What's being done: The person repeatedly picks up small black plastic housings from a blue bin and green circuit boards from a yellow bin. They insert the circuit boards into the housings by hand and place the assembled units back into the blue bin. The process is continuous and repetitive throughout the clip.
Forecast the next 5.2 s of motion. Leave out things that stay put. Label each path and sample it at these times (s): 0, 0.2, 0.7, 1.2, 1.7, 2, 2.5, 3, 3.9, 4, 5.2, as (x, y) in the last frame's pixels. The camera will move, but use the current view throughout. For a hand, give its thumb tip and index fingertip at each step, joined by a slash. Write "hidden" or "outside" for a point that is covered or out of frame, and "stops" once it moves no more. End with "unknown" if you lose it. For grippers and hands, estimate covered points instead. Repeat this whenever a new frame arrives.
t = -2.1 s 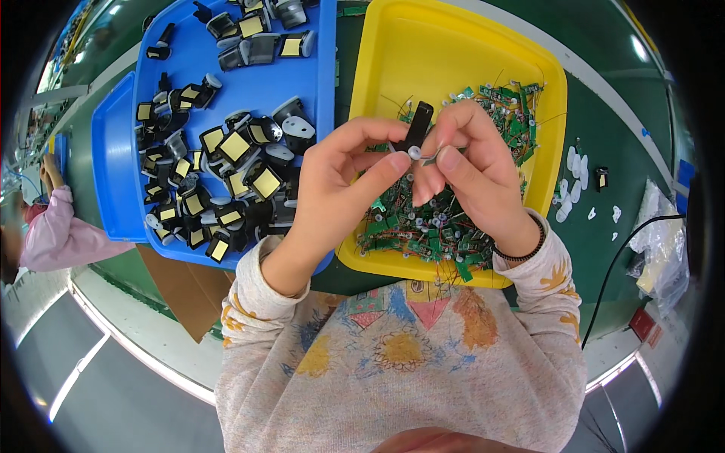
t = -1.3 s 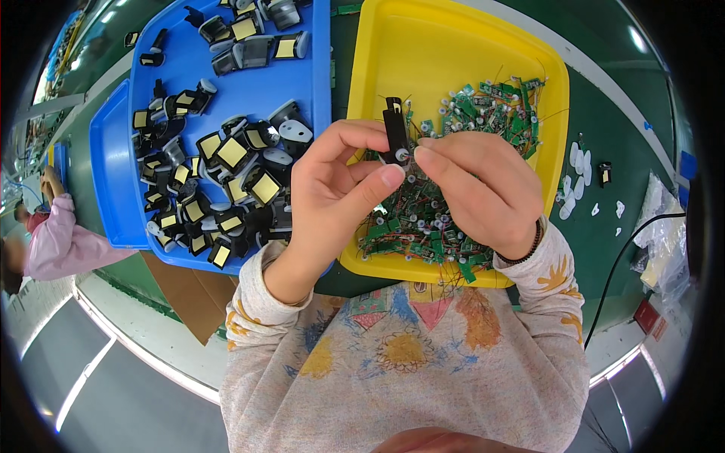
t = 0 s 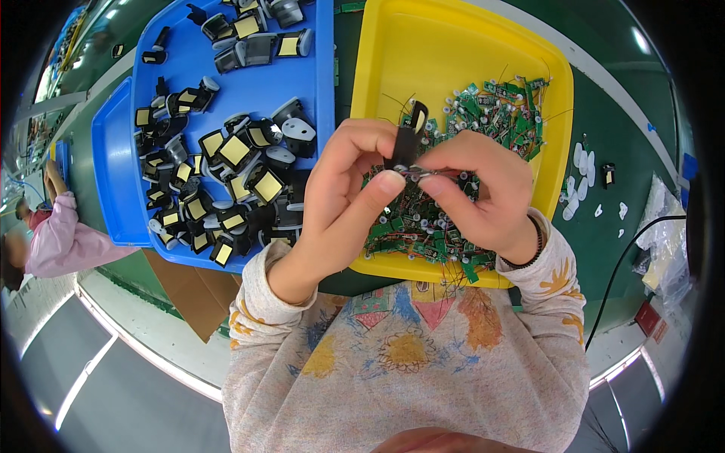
black plastic housing with grey cap: (409, 138) (406, 137) (403, 139) (388, 147) (398, 142) (399, 144) (398, 139) (398, 141) outside outside hidden
green circuit board with wires: (436, 173) (430, 170) (418, 171) (420, 162) (426, 156) (423, 159) (407, 166) (410, 168) hidden hidden hidden
left hand: (398, 180)/(398, 151) (402, 176)/(398, 146) (399, 173)/(393, 147) (375, 154)/(364, 110) (415, 178)/(385, 115) (411, 177)/(383, 116) (396, 176)/(397, 118) (393, 174)/(395, 124) (294, 114)/(281, 102) (297, 117)/(282, 105) (413, 172)/(408, 135)
right hand: (422, 181)/(425, 161) (426, 175)/(430, 159) (418, 181)/(423, 164) (428, 174)/(423, 155) (434, 156)/(430, 147) (430, 161)/(425, 152) (414, 178)/(427, 173) (416, 179)/(427, 171) outside outside (454, 154)/(450, 137)

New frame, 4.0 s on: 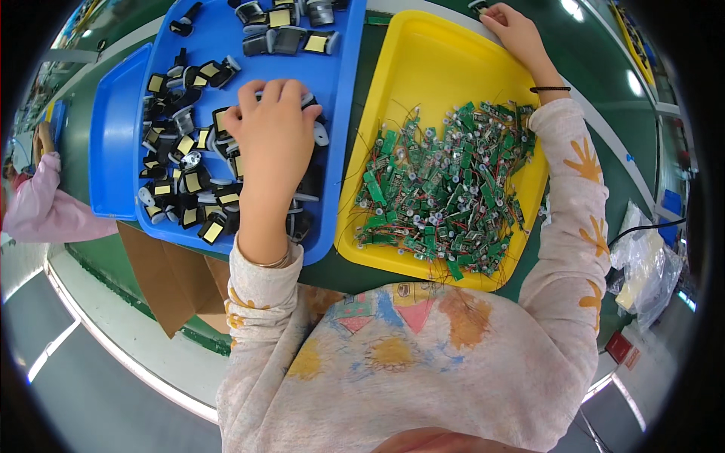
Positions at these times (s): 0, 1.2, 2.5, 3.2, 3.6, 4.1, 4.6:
black plastic housing with grey cap: hidden (413, 131) (416, 137) (423, 138) (425, 143) (397, 148) (409, 153)
green circuit board with wires: hidden (449, 141) (422, 179) (426, 169) (420, 179) (422, 168) (433, 165)
left hand: (312, 109)/(301, 95) (419, 165)/(418, 133) (397, 157)/(403, 141) (402, 160)/(410, 139) (404, 164)/(412, 147) (395, 149)/(387, 108) (414, 173)/(405, 126)
right hand: (481, 19)/(489, 20) (459, 150)/(455, 137) (418, 184)/(428, 171) (421, 178)/(424, 162) (415, 186)/(420, 169) (429, 182)/(433, 168) (440, 171)/(440, 159)

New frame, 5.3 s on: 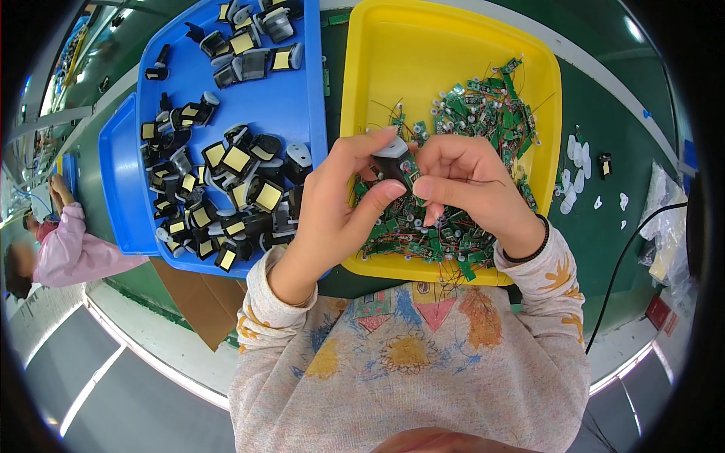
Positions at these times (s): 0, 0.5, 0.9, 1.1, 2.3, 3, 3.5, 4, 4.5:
black plastic housing with grey cap: (392, 162) (389, 155) (393, 161) (448, 94) hidden hidden hidden hidden hidden
green circuit board with wires: (412, 173) (398, 180) (410, 180) hidden hidden hidden hidden hidden hidden
black plastic housing with grey cap: hidden hidden hidden hidden (310, 122) (388, 135) (391, 135) (383, 134) (390, 134)
green circuit board with wires: hidden hidden hidden hidden hidden (441, 163) (432, 151) (411, 161) (404, 169)
left hand: (398, 185)/(385, 133) (385, 184)/(391, 131) (383, 183)/(374, 137) (338, 134)/(317, 104) (315, 135)/(304, 117) (387, 173)/(377, 143) (399, 179)/(382, 145) (397, 177)/(373, 144) (382, 167)/(376, 141)
right hand: (418, 185)/(418, 184) (402, 193)/(416, 186) (416, 192)/(424, 181) (467, 129)/(474, 122) (479, 192)/(476, 176) (433, 178)/(439, 161) (434, 159)/(434, 144) (424, 169)/(425, 162) (416, 174)/(421, 169)

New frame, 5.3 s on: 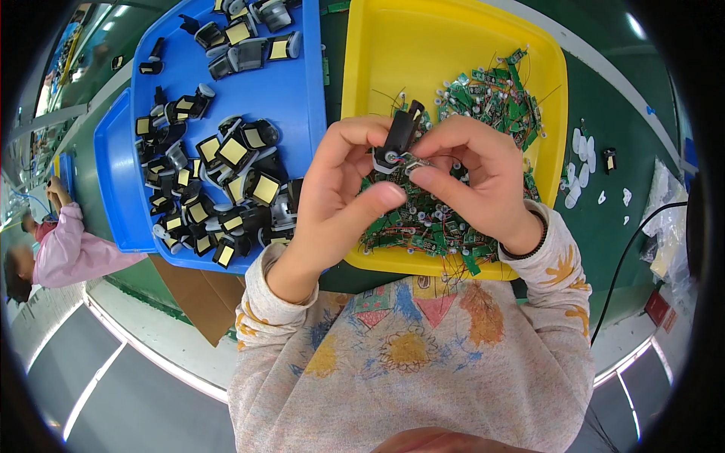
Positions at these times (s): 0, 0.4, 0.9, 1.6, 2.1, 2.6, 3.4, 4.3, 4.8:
black plastic housing with grey cap: (399, 136) (385, 155) (392, 143) (393, 136) (388, 147) outside hidden outside outside
black plastic housing with grey cap: hidden hidden hidden hidden hidden hidden (454, 160) (530, 338) (431, 237)
left hand: (402, 188)/(390, 142) (382, 163)/(362, 113) (395, 173)/(370, 117) (395, 175)/(387, 121) (384, 172)/(387, 131) (278, 128)/(254, 124) (452, 172)/(452, 146) (523, 347)/(530, 325) (421, 250)/(435, 225)
right hand: (417, 172)/(419, 156) (425, 168)/(425, 155) (430, 152)/(425, 141) (409, 176)/(420, 168) (409, 179)/(417, 172) outside outside unknown

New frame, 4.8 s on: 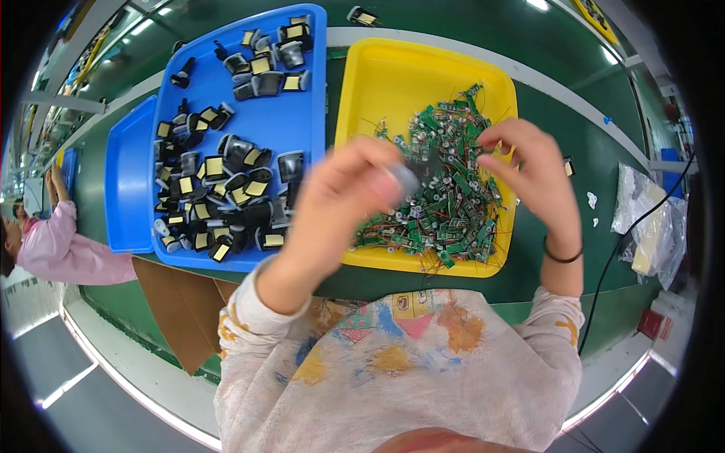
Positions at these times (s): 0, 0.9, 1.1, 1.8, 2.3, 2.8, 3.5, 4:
black plastic housing with grey cap: (402, 181) (387, 130) (389, 134) (371, 129) (378, 133) (385, 138) (359, 154) (360, 153)
green circuit board with wires: hidden (401, 128) (402, 138) (395, 151) (389, 158) (387, 160) (385, 164) (383, 166)
left hand: (395, 184)/(405, 178) (377, 152)/(379, 132) (378, 165)/(381, 139) (377, 160)/(366, 136) (372, 158)/(370, 142) (389, 168)/(372, 151) (382, 180)/(362, 129) (382, 180)/(358, 120)
right hand: (489, 162)/(492, 147) (414, 125)/(415, 112) (405, 146)/(399, 119) (405, 159)/(408, 150) (402, 170)/(399, 158) (398, 164)/(395, 149) (393, 169)/(387, 152) (392, 170)/(389, 160)

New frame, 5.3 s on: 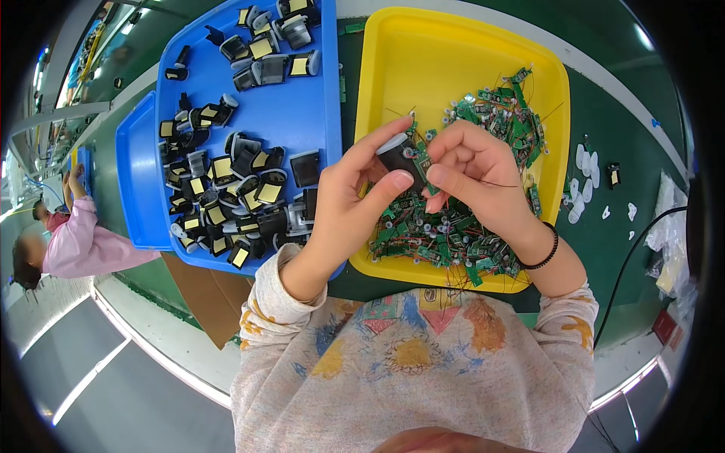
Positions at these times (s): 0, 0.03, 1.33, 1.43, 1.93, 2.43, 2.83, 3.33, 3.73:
black plastic housing with grey cap: (399, 159) (399, 159) (404, 152) (405, 155) outside hidden hidden hidden hidden
black plastic housing with grey cap: (304, 65) (304, 65) (304, 65) (304, 65) (304, 62) (312, 77) (319, 92) (411, 114) (412, 132)
green circuit board with wires: hidden hidden hidden hidden hidden hidden hidden (461, 126) (473, 167)
left hand: (409, 180)/(400, 124) (409, 179)/(400, 123) (398, 183)/(406, 125) (397, 179)/(404, 122) (319, 87)/(318, 64) (309, 98)/(303, 79) (328, 95)/(321, 77) (408, 158)/(397, 116) (410, 176)/(404, 139)
right hand: (432, 173)/(429, 160) (432, 174)/(429, 160) (426, 191)/(432, 182) (425, 183)/(429, 176) outside (447, 174)/(434, 160) (412, 209)/(406, 192) (452, 137)/(456, 116) (451, 177)/(475, 150)

